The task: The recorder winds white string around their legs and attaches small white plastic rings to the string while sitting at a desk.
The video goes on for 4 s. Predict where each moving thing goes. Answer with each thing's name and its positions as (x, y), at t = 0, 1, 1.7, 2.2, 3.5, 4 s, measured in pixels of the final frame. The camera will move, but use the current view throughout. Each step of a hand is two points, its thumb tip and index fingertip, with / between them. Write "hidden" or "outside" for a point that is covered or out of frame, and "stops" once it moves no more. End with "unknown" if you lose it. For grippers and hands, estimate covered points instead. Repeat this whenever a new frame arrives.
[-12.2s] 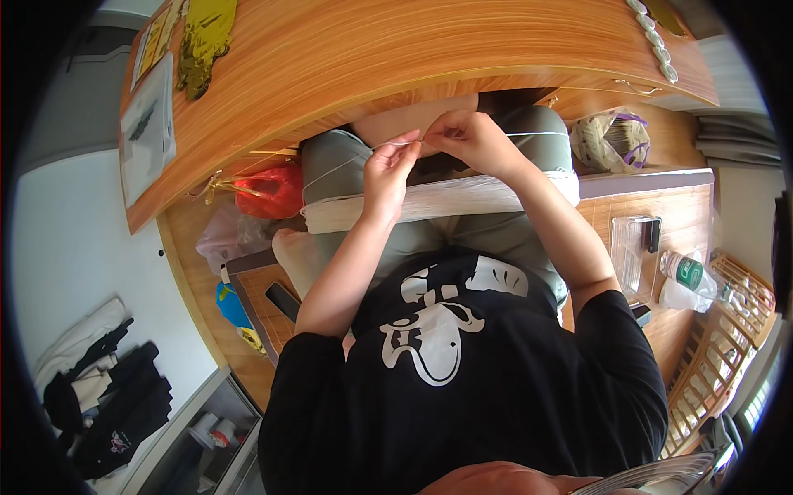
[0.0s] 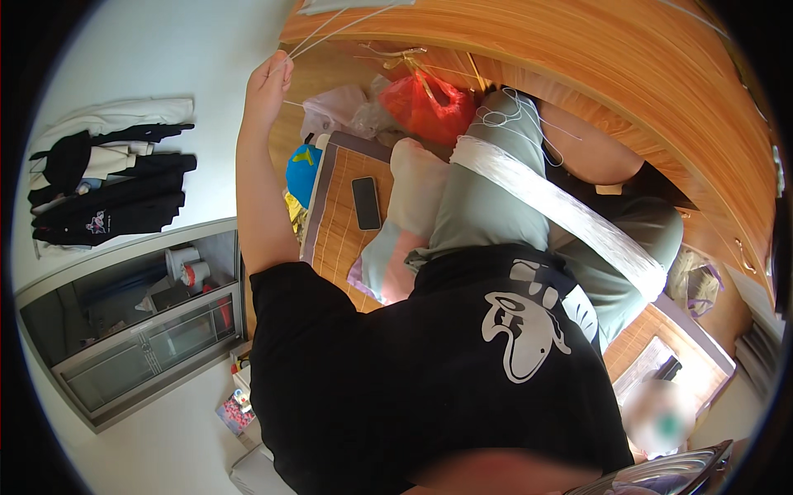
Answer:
white string piece: (325, 30) (588, 220) (596, 225) (590, 200) (583, 198) (562, 225)
left hand: (281, 51)/(283, 77) (380, 141)/(372, 142) (586, 240)/(614, 178) (593, 202)/(600, 167) (589, 202)/(604, 176) (558, 193)/(588, 192)

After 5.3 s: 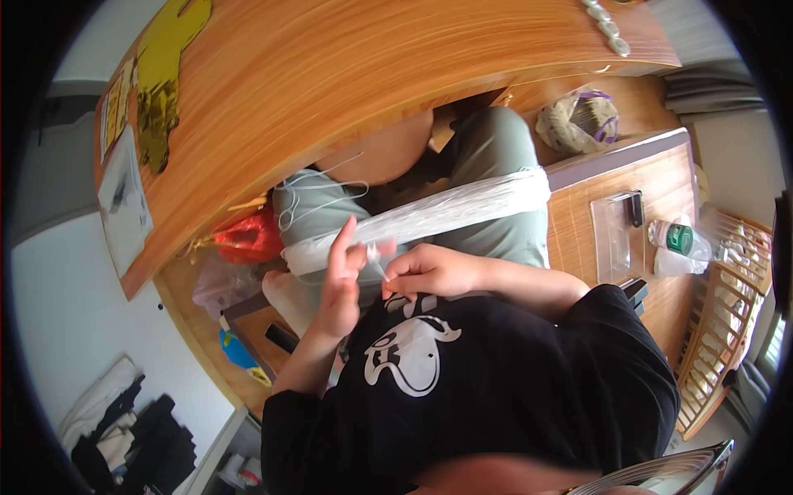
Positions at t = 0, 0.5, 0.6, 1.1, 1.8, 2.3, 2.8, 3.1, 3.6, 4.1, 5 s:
white string piece: (374, 255) (366, 266) (358, 271) (370, 248) (385, 227) (392, 243) (408, 246) (411, 249) (415, 267) (427, 268) (408, 236)
left hand: (349, 271)/(349, 217) (324, 287)/(351, 232) (345, 267)/(352, 231) (350, 264)/(355, 218) (404, 253)/(380, 204) (383, 257)/(377, 203) (409, 259)/(407, 230) (411, 256)/(405, 225) (421, 284)/(409, 227) (422, 276)/(411, 221) (404, 249)/(380, 199)
right hand: (392, 288)/(392, 299) (385, 280)/(385, 282) (384, 269)/(384, 275) (380, 275)/(384, 284) (400, 249)/(399, 256) (407, 240)/(407, 241) (412, 236)/(415, 242) (421, 238)/(417, 244) (425, 263)/(426, 259) (431, 262)/(431, 263) (419, 236)/(408, 239)

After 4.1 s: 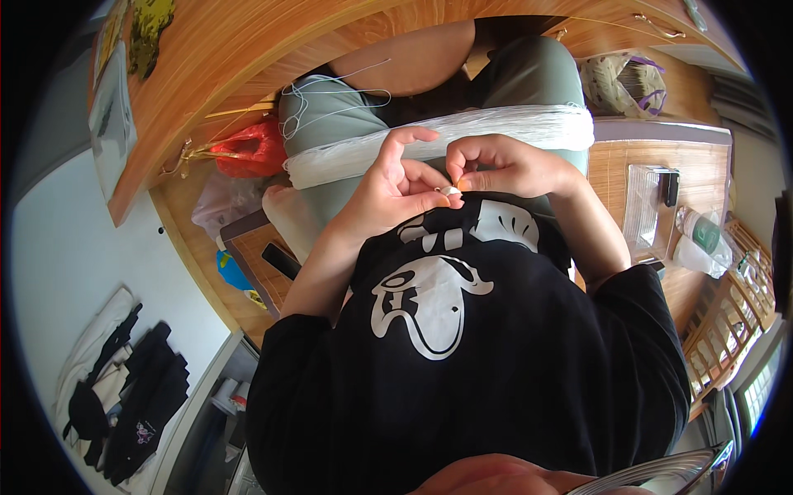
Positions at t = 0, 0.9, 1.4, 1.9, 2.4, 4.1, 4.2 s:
white string piece: (452, 192) (434, 150) (513, 86) hidden hidden hidden hidden
left hand: (445, 201)/(439, 134) (429, 164)/(404, 103) (386, 128)/(388, 107) (391, 129)/(396, 126) (386, 130)/(390, 126) (285, 147)/(282, 142) (282, 146)/(279, 143)
right hand: (459, 186)/(458, 187) (449, 152)/(434, 153) (545, 86)/(547, 78) unknown

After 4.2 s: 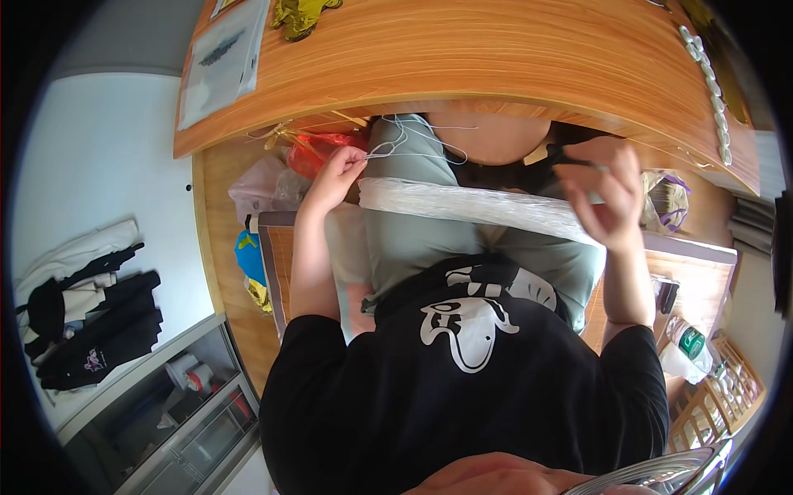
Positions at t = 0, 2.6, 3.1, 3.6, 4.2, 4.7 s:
white string piece: (394, 141) (401, 125) (407, 130) (389, 235) (502, 209) (504, 201)
left hand: (365, 162)/(363, 158) (210, 158)/(225, 181) (199, 165)/(210, 191) (253, 219)/(245, 215) (490, 228)/(489, 159) (480, 179)/(474, 134)

